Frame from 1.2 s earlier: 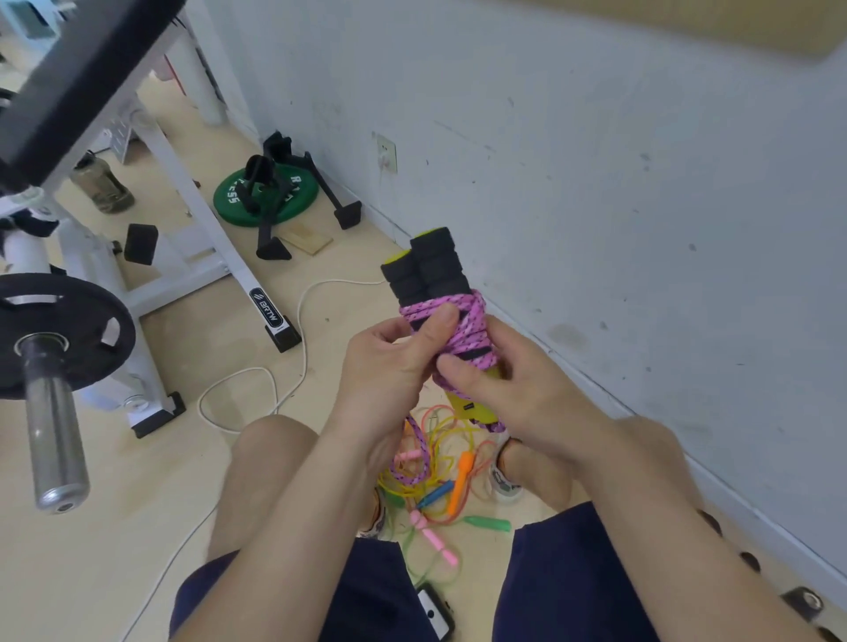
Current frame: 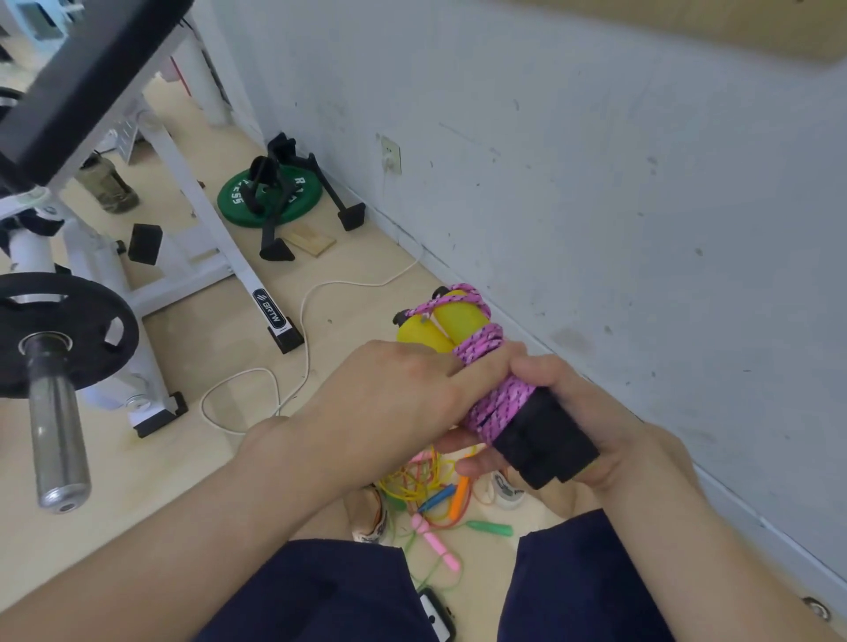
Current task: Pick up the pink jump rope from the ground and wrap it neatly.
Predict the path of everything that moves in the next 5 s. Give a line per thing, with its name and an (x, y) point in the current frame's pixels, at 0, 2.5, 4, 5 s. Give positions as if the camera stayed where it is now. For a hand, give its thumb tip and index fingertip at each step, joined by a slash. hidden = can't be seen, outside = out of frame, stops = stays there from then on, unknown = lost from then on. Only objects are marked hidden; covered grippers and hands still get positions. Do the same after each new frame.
pink braided jump rope with yellow-black handles: (492, 384) (497, 399) (505, 413) (523, 407)
left hand: (454, 395)/(508, 349) (430, 403)/(436, 392) (454, 299)/(474, 286) (484, 356)/(480, 309)
right hand: (509, 386)/(439, 398) (486, 414)/(473, 401) (491, 378)/(430, 406) (536, 383)/(482, 400)

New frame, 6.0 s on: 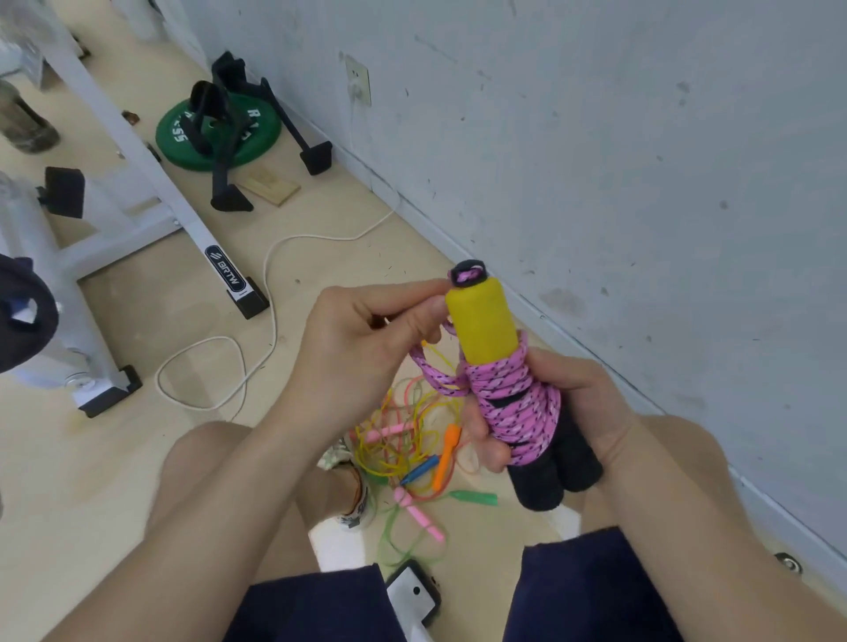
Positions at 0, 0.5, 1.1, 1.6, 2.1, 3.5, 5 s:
pink braided jump rope with yellow-black handles: (508, 390) (472, 292) (453, 275) (447, 274) (456, 282) (451, 274) (447, 233)
left hand: (446, 297)/(459, 278) (412, 303)/(436, 291) (398, 275)/(408, 279) (401, 259)/(404, 257) (418, 262)/(413, 255) (450, 271)/(429, 303) (451, 214)/(441, 244)
right hand: (516, 365)/(458, 396) (456, 299)/(453, 290) (447, 293)/(434, 287) (443, 292)/(435, 288) (439, 294)/(442, 292) (442, 288)/(450, 277) (439, 265)/(453, 246)

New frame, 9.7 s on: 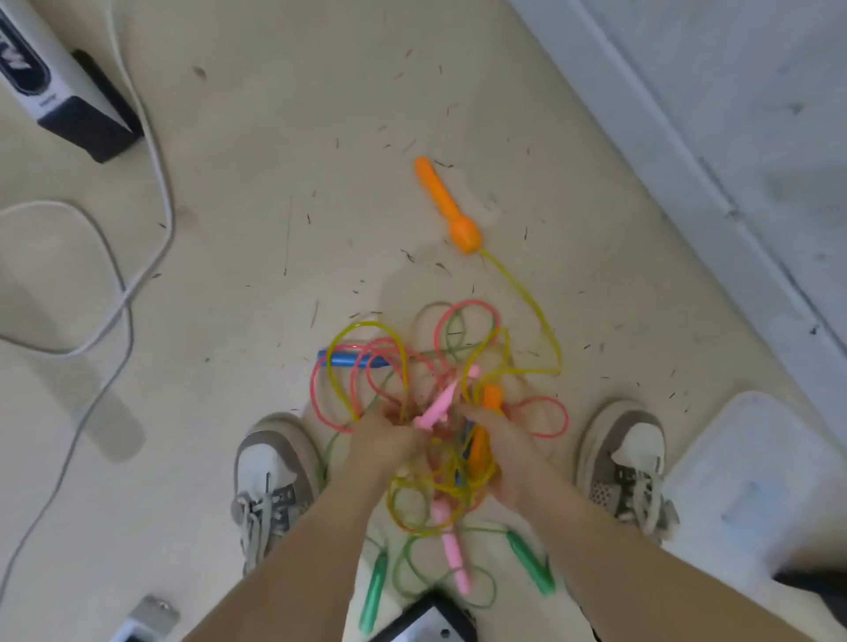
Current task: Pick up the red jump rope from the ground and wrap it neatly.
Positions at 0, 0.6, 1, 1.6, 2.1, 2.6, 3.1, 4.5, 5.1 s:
yellow jump rope with orange handles: (457, 424) (555, 136) (474, 287) (598, 118) (579, 141) (663, 188) (547, 152) (511, 134) outside
tan jump rope with blue handles: (404, 377) (652, 452) hidden hidden hidden hidden hidden hidden hidden
right hand: (441, 407)/(454, 412) outside unknown

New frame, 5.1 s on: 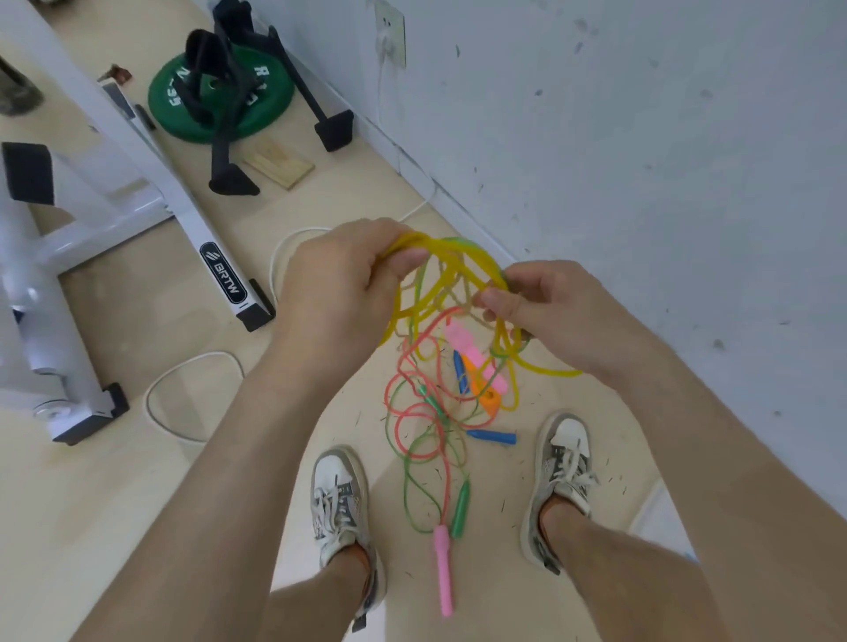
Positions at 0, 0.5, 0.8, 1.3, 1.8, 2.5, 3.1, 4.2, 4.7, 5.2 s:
red jump rope with pink handles: (434, 397) (461, 402) (472, 391) (452, 349) (435, 404) (502, 434) (492, 256) (617, 434) hidden hidden
yellow jump rope with orange handles: (447, 285) (522, 267) (554, 264) (530, 237) (482, 342) stops
green jump rope: (431, 463) (439, 495) (450, 485) (431, 407) (450, 453) stops
tan jump rope with blue handles: (474, 397) (474, 353) (480, 377) (470, 410) (472, 452) (475, 373) (475, 403) stops
left hand: (418, 238)/(417, 252) (557, 427)/(552, 343) (462, 433)/(455, 439) (414, 251)/(390, 265) (453, 534)/(437, 530) (460, 571)/(469, 582) (410, 297)/(420, 349) (409, 177)/(539, 263) unknown
right hand: (480, 298)/(478, 304) (519, 234)/(513, 259) (575, 222)/(566, 249) (497, 276)/(504, 287) (492, 510)/(476, 476) (460, 320)/(461, 309) (588, 350)/(536, 268) unknown

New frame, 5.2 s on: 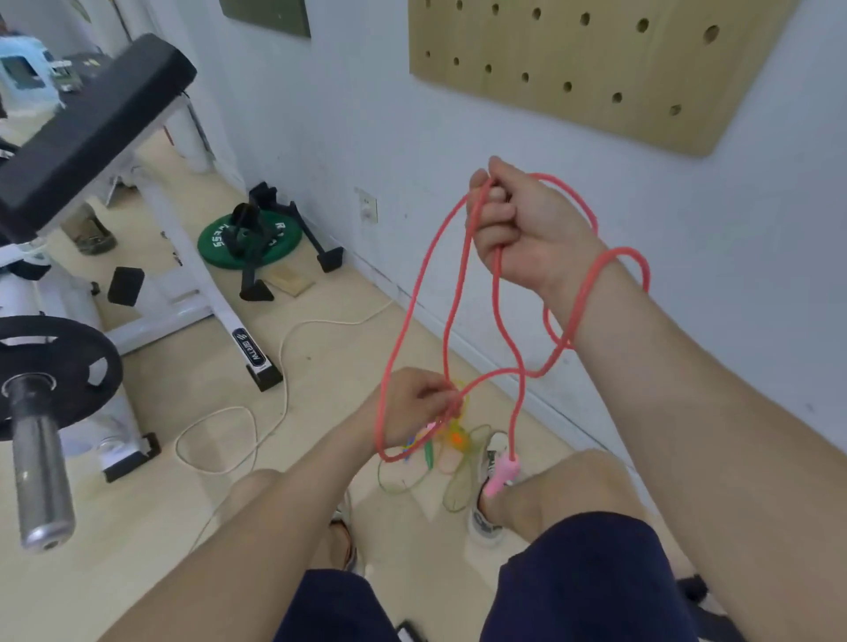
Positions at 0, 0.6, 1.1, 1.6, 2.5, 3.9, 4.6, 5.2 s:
red jump rope with pink handles: (492, 298) (405, 318) (419, 376) (437, 379) (438, 352) (460, 425) (471, 451) (474, 466)
left hand: (447, 398)/(456, 409) (376, 184)/(392, 190) (430, 433)/(437, 402) (406, 431)/(417, 416) (438, 369)/(449, 387) (403, 355)/(436, 360) (476, 366)/(477, 382) (479, 388)/(479, 401)
right hand: (485, 159)/(478, 178) (418, 392)/(416, 421) (416, 297)/(412, 312) (459, 272)/(455, 291) (436, 227)/(423, 241) (489, 409)/(480, 412) (443, 449)/(425, 451) (444, 436)/(440, 466)

